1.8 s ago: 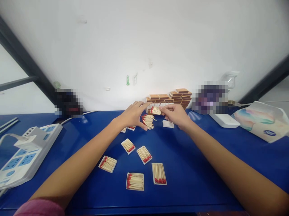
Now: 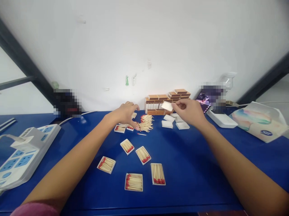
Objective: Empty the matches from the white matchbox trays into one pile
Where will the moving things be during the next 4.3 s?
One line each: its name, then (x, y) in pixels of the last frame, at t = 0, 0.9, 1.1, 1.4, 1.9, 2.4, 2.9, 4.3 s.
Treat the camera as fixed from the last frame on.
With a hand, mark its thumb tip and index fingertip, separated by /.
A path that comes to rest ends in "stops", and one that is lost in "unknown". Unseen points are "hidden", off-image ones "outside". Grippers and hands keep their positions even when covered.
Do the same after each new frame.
white matchbox tray: (167, 106) (172, 117) stops
white matchbox tray: (130, 127) (132, 125) (135, 124) (142, 121) (147, 119) (147, 122) (146, 121) (144, 120)
left hand: (139, 129)/(140, 112) (133, 131)/(134, 121) (136, 130)/(135, 122) (144, 128)/(142, 122) (150, 129)/(150, 120) (143, 129)/(152, 118) (137, 133)/(151, 108) (143, 132)/(148, 104)
right hand: (172, 105)/(175, 111) (145, 133)/(147, 135) (146, 127)/(148, 131) (145, 117)/(148, 129) (148, 117)/(149, 124) (149, 117)/(157, 125) (148, 119)/(153, 127) (149, 122)/(149, 120)

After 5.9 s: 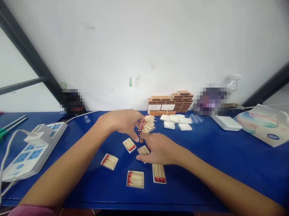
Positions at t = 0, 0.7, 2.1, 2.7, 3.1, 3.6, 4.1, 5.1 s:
white matchbox tray: (144, 152) (156, 124) (147, 120) (148, 116) (167, 114) (171, 114) stops
white matchbox tray: (130, 145) (130, 145) (130, 145) (130, 145) (129, 145) (130, 144) (132, 144) (137, 145)
left hand: (137, 140)/(138, 127) (154, 136)/(148, 126) (147, 128)/(151, 107) (147, 128)/(150, 108) (130, 144)/(132, 134) (132, 152)/(128, 141) (143, 146)/(129, 140) (131, 153)/(139, 142)
right hand: (140, 155)/(142, 144) (155, 117)/(160, 127) (151, 117)/(152, 120) (153, 119)/(151, 117) (173, 111)/(176, 116) (176, 109)/(177, 113) (169, 112)/(169, 115) (168, 112)/(169, 116)

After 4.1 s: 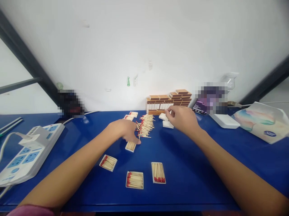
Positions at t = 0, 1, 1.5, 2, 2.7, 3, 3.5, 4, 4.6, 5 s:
white matchbox tray: (131, 145) (136, 146) (142, 132) (147, 131) (149, 128) (150, 126) (145, 127) (143, 127) (143, 124) (157, 111)
left hand: (142, 147)/(127, 140) (130, 154)/(138, 142) (137, 140)/(141, 132) (142, 136)/(147, 129) (142, 139)/(144, 123) (143, 135)/(143, 120) (145, 138)/(144, 121) (144, 137)/(143, 122) (144, 138)/(144, 121) (145, 140)/(143, 122)
right hand: (167, 111)/(168, 115) (166, 112)/(168, 115) (150, 120)/(154, 129) (145, 127)/(151, 135) (148, 125)/(155, 132) (150, 124)/(155, 129) (148, 124)/(150, 128) (146, 129)/(149, 129) (147, 127)/(149, 125) (161, 112)/(162, 111)

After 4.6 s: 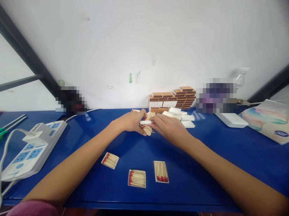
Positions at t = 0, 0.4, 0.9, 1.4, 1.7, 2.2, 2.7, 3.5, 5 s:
white matchbox tray: (146, 122) (160, 108) (177, 108) (176, 111) stops
white matchbox tray: (161, 172) (161, 172) (161, 172) (161, 172) (161, 172) (161, 172) (157, 160) (158, 131) (156, 126)
red-tipped matchstick: hidden (152, 138) (154, 142) (155, 143) (153, 142) hidden hidden hidden hidden
left hand: (146, 136)/(146, 119) (147, 138)/(145, 120) (152, 143)/(153, 134) (154, 144)/(151, 143) (148, 141)/(149, 142) (144, 130)/(142, 127) (141, 129)/(139, 124) (147, 134)/(144, 129) (149, 125)/(148, 126)
right hand: (149, 125)/(152, 123) (164, 110)/(165, 109) (180, 105)/(183, 108) (183, 106)/(185, 109) (181, 106)/(184, 109) (166, 127)/(166, 127) (164, 168)/(154, 156) (162, 133)/(160, 125) (159, 132)/(160, 125)

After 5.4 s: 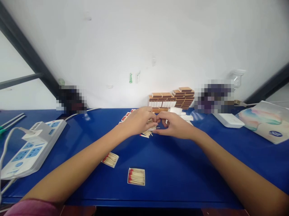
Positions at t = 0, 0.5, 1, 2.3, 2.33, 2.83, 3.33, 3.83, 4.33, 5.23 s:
white matchbox tray: (153, 126) (152, 127) (151, 119) (149, 118) (148, 118) (147, 119) (173, 102) (177, 108) stops
white matchbox tray: (136, 176) (136, 176) (136, 176) (136, 176) (136, 176) (136, 176) (136, 176) (140, 152) (143, 132) (149, 118)
left hand: (156, 124)/(155, 124) (156, 124)/(153, 125) (154, 120)/(152, 116) (144, 130)/(155, 110) (144, 131)/(155, 110) (145, 131)/(155, 110) (141, 128)/(140, 118) (135, 192)/(145, 173) (137, 138)/(139, 135) (141, 135)/(151, 109)
right hand: (154, 131)/(156, 125) (153, 132)/(157, 127) (153, 124)/(155, 119) (152, 118)/(155, 120) (152, 118)/(155, 120) (152, 121)/(151, 120) (178, 101)/(180, 104) (177, 103)/(180, 108) (145, 133)/(149, 139) (151, 116)/(154, 120)

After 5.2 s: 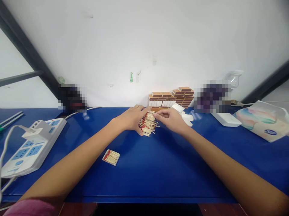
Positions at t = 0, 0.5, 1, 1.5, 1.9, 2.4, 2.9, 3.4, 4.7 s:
white matchbox tray: (149, 116) (150, 113) (150, 113) (173, 97) (176, 104) (176, 104) (177, 104) (177, 104) hidden
white matchbox tray: (111, 157) (111, 157) (111, 157) (111, 157) (112, 158) (131, 138) (150, 117) (151, 111) (163, 101)
left hand: (141, 133)/(152, 108) (142, 134)/(150, 107) (142, 135)/(149, 106) (138, 125)/(136, 112) (109, 163)/(116, 143) (125, 145)/(125, 138) (143, 121)/(145, 117) (148, 115)/(148, 110) (131, 119)/(126, 113)
right hand: (151, 115)/(154, 119) (154, 115)/(153, 114) (154, 115)/(150, 114) (181, 97)/(179, 99) (182, 103)/(183, 106) (172, 102)/(173, 109) (151, 112)/(155, 122) (151, 108)/(157, 116) (168, 100)/(168, 101)

